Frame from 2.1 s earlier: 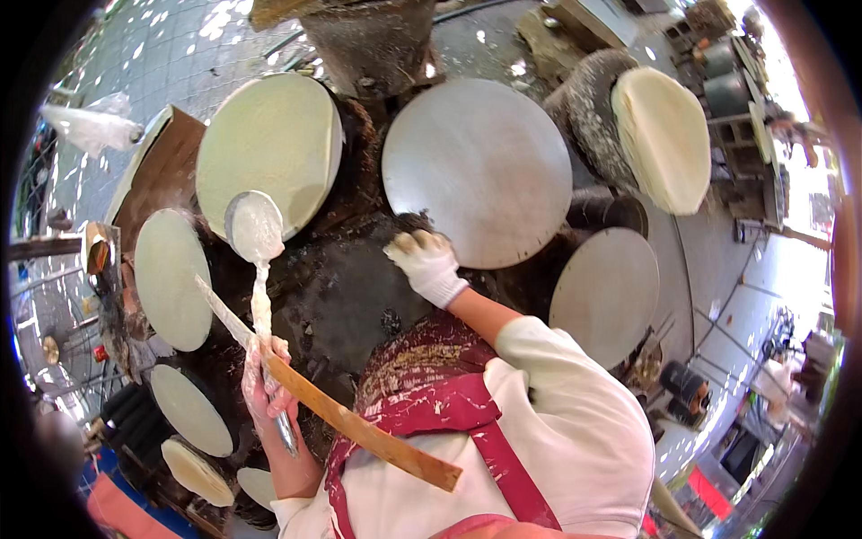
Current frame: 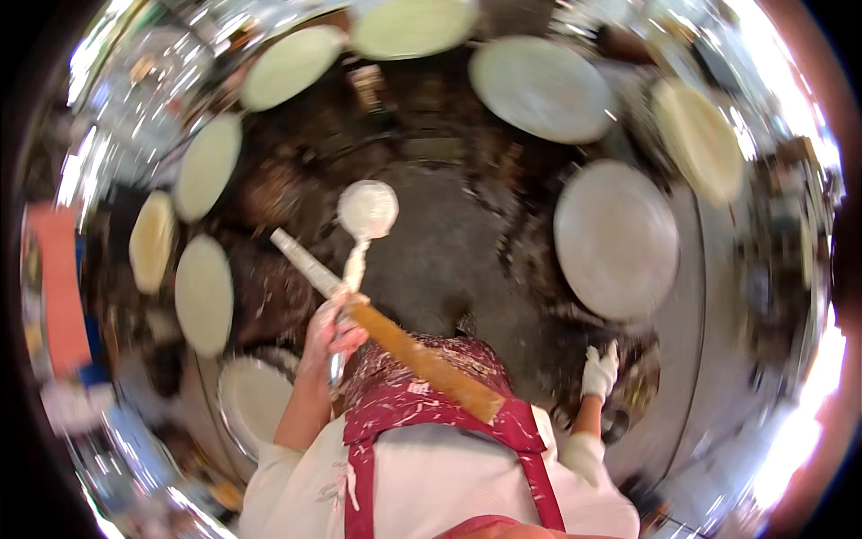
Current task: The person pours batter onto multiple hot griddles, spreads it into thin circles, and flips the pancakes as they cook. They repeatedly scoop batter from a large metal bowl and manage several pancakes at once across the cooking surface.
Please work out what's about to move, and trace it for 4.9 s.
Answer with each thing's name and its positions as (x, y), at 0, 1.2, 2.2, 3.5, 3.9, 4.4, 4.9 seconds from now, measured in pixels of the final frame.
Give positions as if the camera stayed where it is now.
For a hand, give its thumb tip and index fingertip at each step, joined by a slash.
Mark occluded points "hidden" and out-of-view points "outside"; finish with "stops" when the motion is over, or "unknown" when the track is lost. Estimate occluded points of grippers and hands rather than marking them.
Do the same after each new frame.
batter-coated metal ladle: (356, 263) (280, 396) (202, 484) (626, 128) (604, 128) (556, 70) (522, 67)
long flat wooden spreader: (384, 330) (296, 351) (296, 400) (662, 219) (634, 198) (606, 178) (626, 167)
left hand: (339, 291)/(359, 304) (289, 408)/(295, 413) (223, 497)/(225, 490) (624, 138)/(625, 158) (601, 149)/(596, 145) (540, 91)/(539, 94) (513, 91)/(509, 97)
right hand: (594, 351)/(617, 341) (333, 372)/(333, 360) (371, 408)/(358, 394) (648, 276)/(656, 268) (615, 230)/(628, 229) (595, 201)/(598, 202) (624, 198)/(629, 198)

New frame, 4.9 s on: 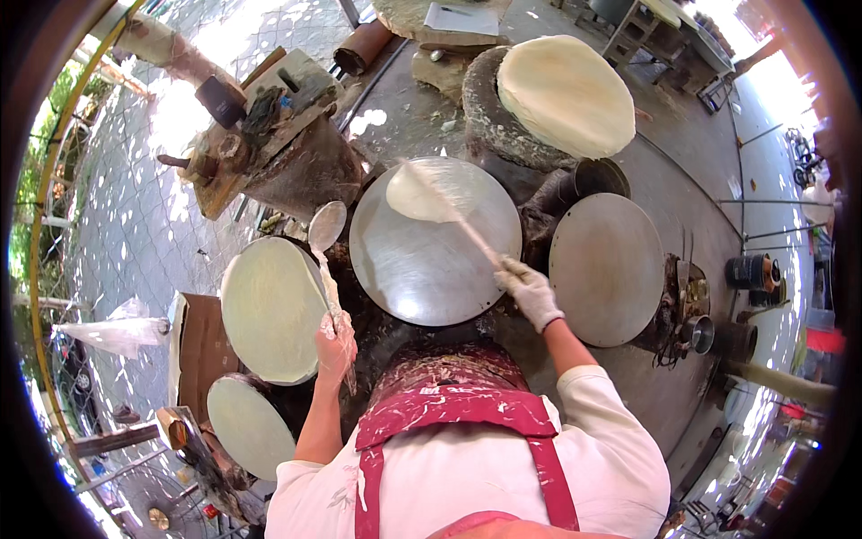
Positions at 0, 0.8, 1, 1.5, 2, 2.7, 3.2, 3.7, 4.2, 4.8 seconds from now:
batter-coated metal ladle: (327, 279) (341, 316) (343, 323) (339, 332) (337, 303) (397, 344) (300, 344) (327, 366) (372, 365) (385, 355)
long flat wooden spreader: (477, 240) (473, 230) (462, 232) (453, 251) (467, 246) (511, 294) (436, 308) (475, 286) (506, 244) (500, 188)
left hand: (346, 314)/(349, 319) (360, 342)/(366, 349) (361, 346)/(366, 353) (359, 354)/(364, 360) (351, 328)/(345, 334) (389, 377)/(381, 375) (316, 383)/(318, 377) (344, 393)/(349, 394) (393, 393)/(396, 398) (406, 383)/(406, 390)
right hand: (500, 277)/(501, 261) (511, 247)/(503, 238) (505, 247)/(496, 242) (507, 255)/(499, 252) (522, 240)/(510, 233) (522, 335)/(521, 336) (432, 329)/(437, 327) (485, 325)/(492, 326) (522, 281)/(527, 283) (513, 195)/(520, 183)

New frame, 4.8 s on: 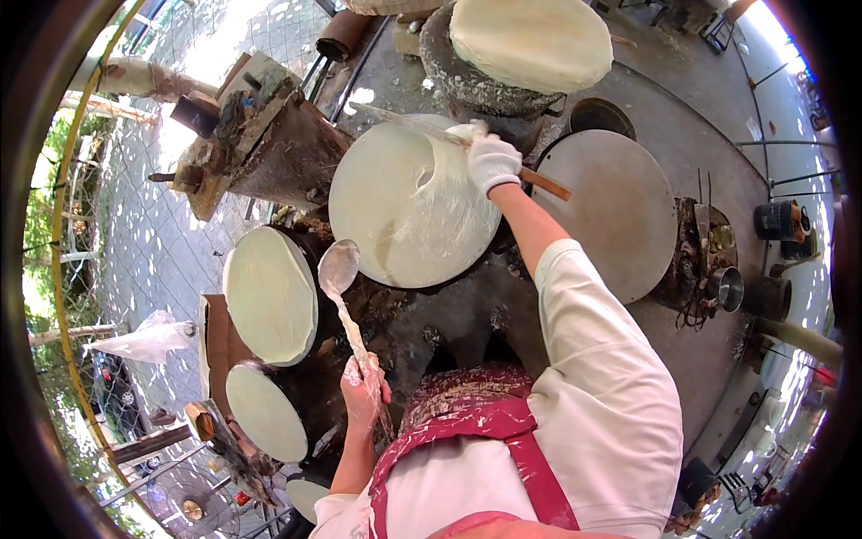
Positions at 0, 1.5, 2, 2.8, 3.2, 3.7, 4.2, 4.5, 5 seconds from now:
batter-coated metal ladle: (350, 327) (386, 237) (417, 167) (599, 154) (538, 201) (498, 240) (513, 268) (510, 284) (505, 298)
long flat wooden spreader: (462, 140) (436, 262) (469, 273) (642, 245) (625, 227) (621, 225) (647, 204) (622, 227) (632, 213)
left hand: (373, 355)/(376, 363) (399, 245)/(396, 249) (403, 182)/(419, 200) (606, 191)/(588, 178) (537, 238)/(536, 244) (509, 272)/(506, 280) (529, 297)/(528, 307) (527, 310)/(529, 320) (522, 317)/(523, 327)
right hand: (476, 144)/(484, 131) (441, 302)/(440, 293) (484, 317)/(488, 301) (633, 284)/(637, 272) (623, 276)/(621, 266) (635, 274)/(634, 260) (664, 245)/(660, 232) (656, 260)/(648, 248) (663, 235)/(653, 225)

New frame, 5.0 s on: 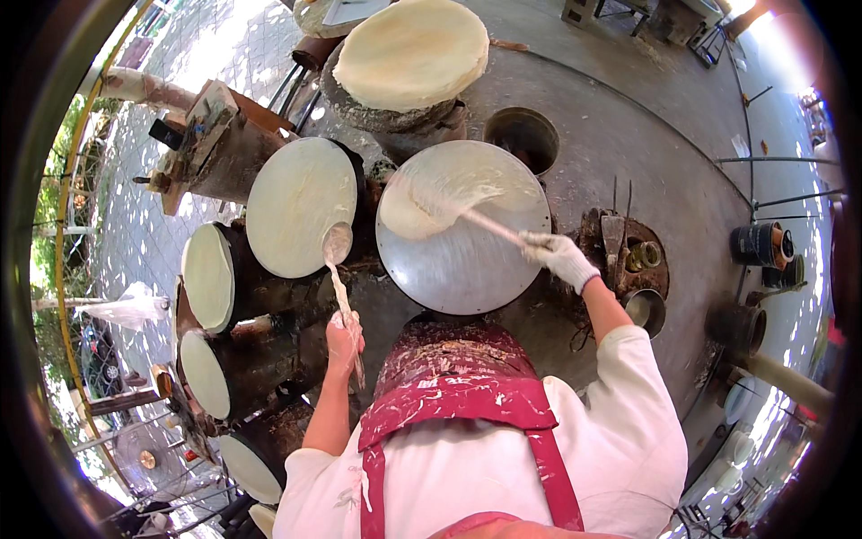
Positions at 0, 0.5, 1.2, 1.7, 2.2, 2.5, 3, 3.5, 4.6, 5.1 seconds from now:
batter-coated metal ladle: (341, 294) (364, 251) (369, 303) (303, 357) (337, 366) (351, 375) (348, 384) (353, 390) (397, 297) (438, 280)
long flat wooden spreader: (492, 226) (491, 211) (465, 291) (482, 286) (486, 296) (519, 259) (529, 239) (523, 193) (523, 265) (480, 290)
left hand: (355, 312)/(356, 321) (366, 281)/(357, 284) (375, 351)/(377, 351) (319, 379)/(319, 381) (353, 386)/(356, 390) (369, 393)/(372, 397) (366, 396)/(371, 401) (371, 403)/(374, 409) (411, 314)/(408, 325) (449, 290)/(449, 296)
right hand: (527, 251)/(522, 240) (534, 242)/(531, 227) (461, 329)/(461, 327) (470, 309)/(472, 312) (488, 320)/(493, 320) (529, 292)/(532, 297) (540, 271)/(544, 272) (545, 203)/(551, 186) (541, 309)/(538, 297) (492, 341)/(491, 330)

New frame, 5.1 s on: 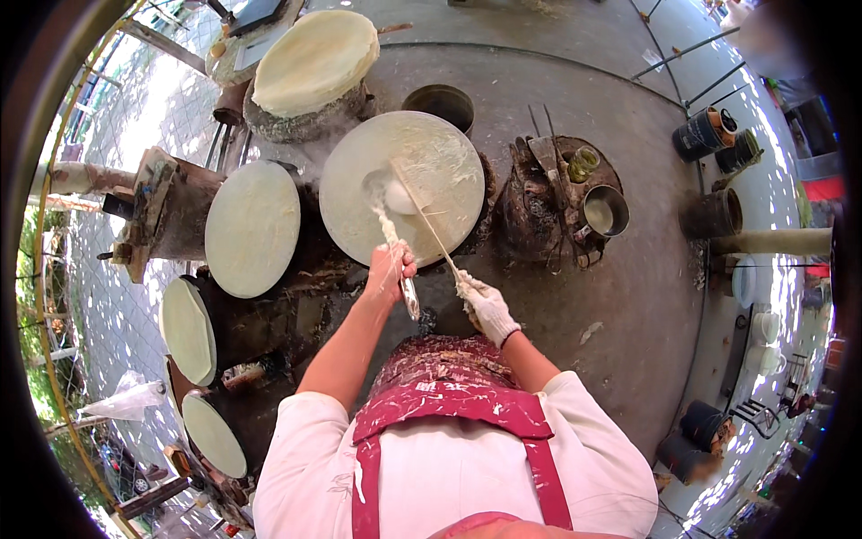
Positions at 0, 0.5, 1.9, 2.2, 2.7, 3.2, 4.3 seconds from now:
batter-coated metal ladle: (389, 236) (368, 249) (264, 528) (273, 536) outside outside outside
long flat wooden spreader: (436, 240) (462, 210) (193, 403) (172, 425) (142, 459) outside outside
thin round pancake: (187, 330) (187, 330) (182, 344) (176, 351) (139, 398) outside outside
thin round pancake: (285, 523) (285, 523) (285, 523) (285, 523) (285, 523) (285, 523) (264, 533)
left hand: (403, 243)/(405, 248) (363, 271)/(369, 274) (274, 535)/(271, 528) outside/(277, 535) outside outside outside
right hand: (467, 285)/(463, 277) (485, 250)/(480, 242) (200, 391)/(192, 384) (155, 370)/(153, 365) (139, 441)/(136, 436) outside outside

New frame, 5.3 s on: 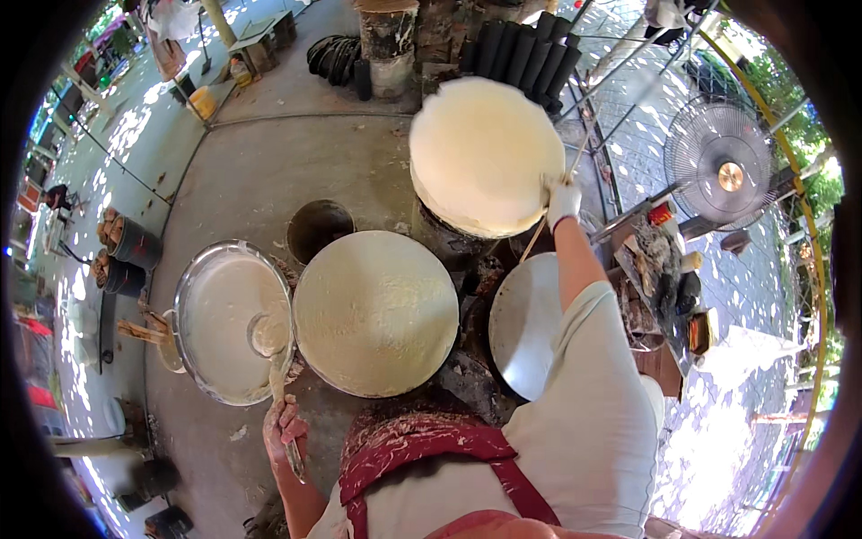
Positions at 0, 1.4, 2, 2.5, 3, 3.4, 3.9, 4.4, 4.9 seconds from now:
batter-coated metal ladle: (276, 381) (274, 373) (184, 415) (229, 407) outside outside (641, 517) (646, 496) (630, 494)
long flat wooden spreader: (562, 186) (333, 426) (301, 460) (423, 468) outside outside outside outside outside
thin round pancake: (485, 154) (491, 174) stops
left hand: (274, 400)/(286, 398) (275, 379)/(277, 389) (183, 422)/(194, 430) (227, 426)/(240, 434) outside outside (622, 525)/(628, 517) (629, 505)/(625, 505) (617, 503)/(611, 504)
right hand: (546, 174)/(553, 170) (343, 473)/(354, 459) (330, 514)/(335, 501) (401, 508)/(415, 500) outside outside outside outside outside

